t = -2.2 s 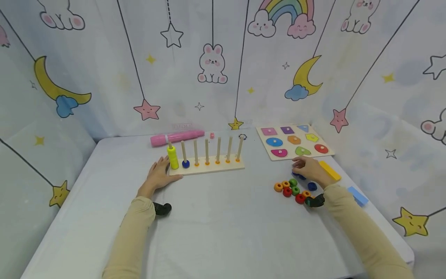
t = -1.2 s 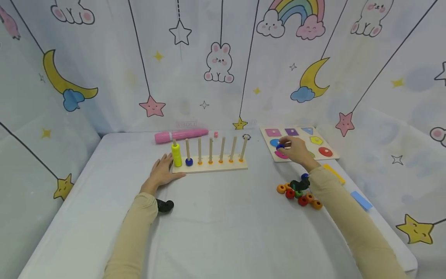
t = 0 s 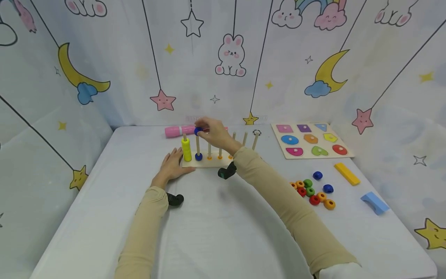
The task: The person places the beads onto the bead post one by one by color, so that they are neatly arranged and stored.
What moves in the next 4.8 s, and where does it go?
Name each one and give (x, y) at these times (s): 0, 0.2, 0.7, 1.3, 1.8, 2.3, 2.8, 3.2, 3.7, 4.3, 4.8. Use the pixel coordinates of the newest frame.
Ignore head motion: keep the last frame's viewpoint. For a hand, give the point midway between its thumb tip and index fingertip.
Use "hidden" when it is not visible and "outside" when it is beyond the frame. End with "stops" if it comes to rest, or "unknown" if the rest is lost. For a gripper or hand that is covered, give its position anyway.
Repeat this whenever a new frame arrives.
blue bead: (198, 130) (197, 131) (199, 153) stops
blue bead: (318, 175) (318, 175) (318, 175) (318, 175) (318, 175) (318, 176) (316, 175) (315, 171) (280, 137) (212, 124) (197, 132)
right hand: (197, 129) (196, 130) (200, 130) (246, 118) (307, 141) (316, 170) (316, 174) (315, 169) (278, 137) (210, 124) (195, 132)

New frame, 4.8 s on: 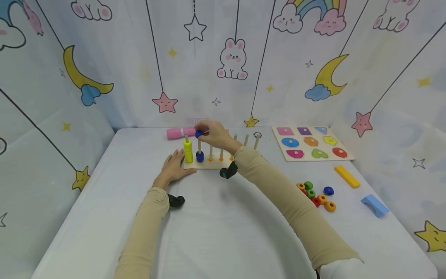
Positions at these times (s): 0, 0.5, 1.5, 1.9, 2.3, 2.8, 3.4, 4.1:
blue bead: (199, 133) (200, 151) stops
blue bead: (328, 191) (328, 191) (328, 191) (328, 191) (328, 191) (329, 190) (329, 190) (308, 166)
right hand: (197, 134) (199, 132) (285, 134) (315, 160) (322, 178) (326, 186) (329, 188) (309, 164)

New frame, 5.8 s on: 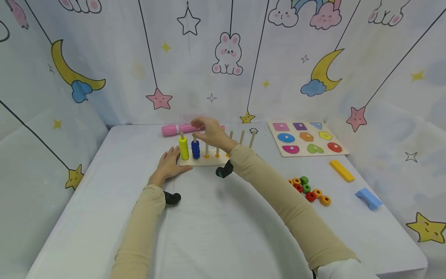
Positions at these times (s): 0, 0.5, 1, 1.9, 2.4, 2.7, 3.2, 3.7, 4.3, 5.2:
green bead: (304, 180) (304, 180) (304, 180) (304, 180) (304, 180) (303, 179) (298, 161) (258, 125) (210, 126) (208, 154)
right hand: (192, 129) (197, 128) (238, 114) (304, 162) (303, 178) (303, 178) (299, 162) (257, 126) (209, 125) (210, 126)

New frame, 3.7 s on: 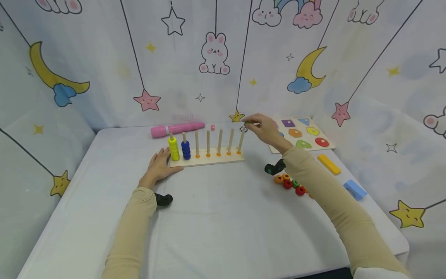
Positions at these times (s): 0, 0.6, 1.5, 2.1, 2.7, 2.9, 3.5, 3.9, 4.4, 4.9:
green bead: (246, 123) (199, 126) (197, 155) stops
green bead: (295, 184) (295, 184) (295, 184) (295, 184) (295, 184) (295, 184) (296, 181) (295, 178) (275, 144) (235, 121)
right hand: (246, 124) (197, 125) (199, 126) (236, 122) (284, 152) (291, 164) (297, 180) (296, 176) (276, 142) (238, 118)

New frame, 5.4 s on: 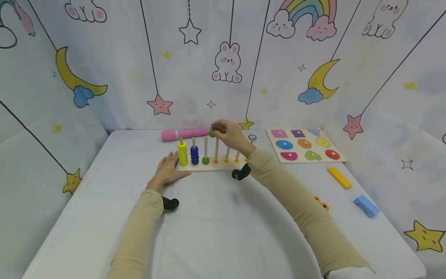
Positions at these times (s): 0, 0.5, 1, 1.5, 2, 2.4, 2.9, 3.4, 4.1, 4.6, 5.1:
green bead: (212, 133) (206, 141) (206, 156) stops
red bead: (309, 202) (309, 202) (309, 202) (309, 202) (306, 205) (306, 202) (308, 196) (283, 162) (226, 131) (217, 135) (217, 158)
right hand: (212, 129) (206, 133) (224, 134) (278, 165) (307, 199) (308, 203) (310, 195) (285, 161) (228, 129) (218, 134) (218, 134)

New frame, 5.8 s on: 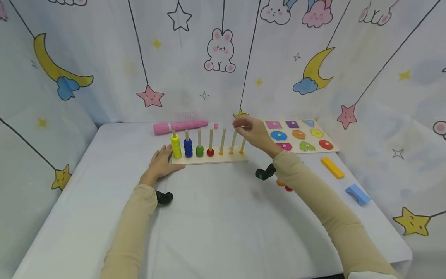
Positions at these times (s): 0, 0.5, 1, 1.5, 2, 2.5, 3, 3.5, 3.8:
red bead: (289, 188) (289, 188) (289, 188) (289, 188) (289, 188) (291, 185) (289, 170) (253, 140) (229, 128)
right hand: (237, 126) (284, 157) (302, 187) (308, 196) (314, 185) (292, 186) (290, 171) (254, 140) (229, 126)

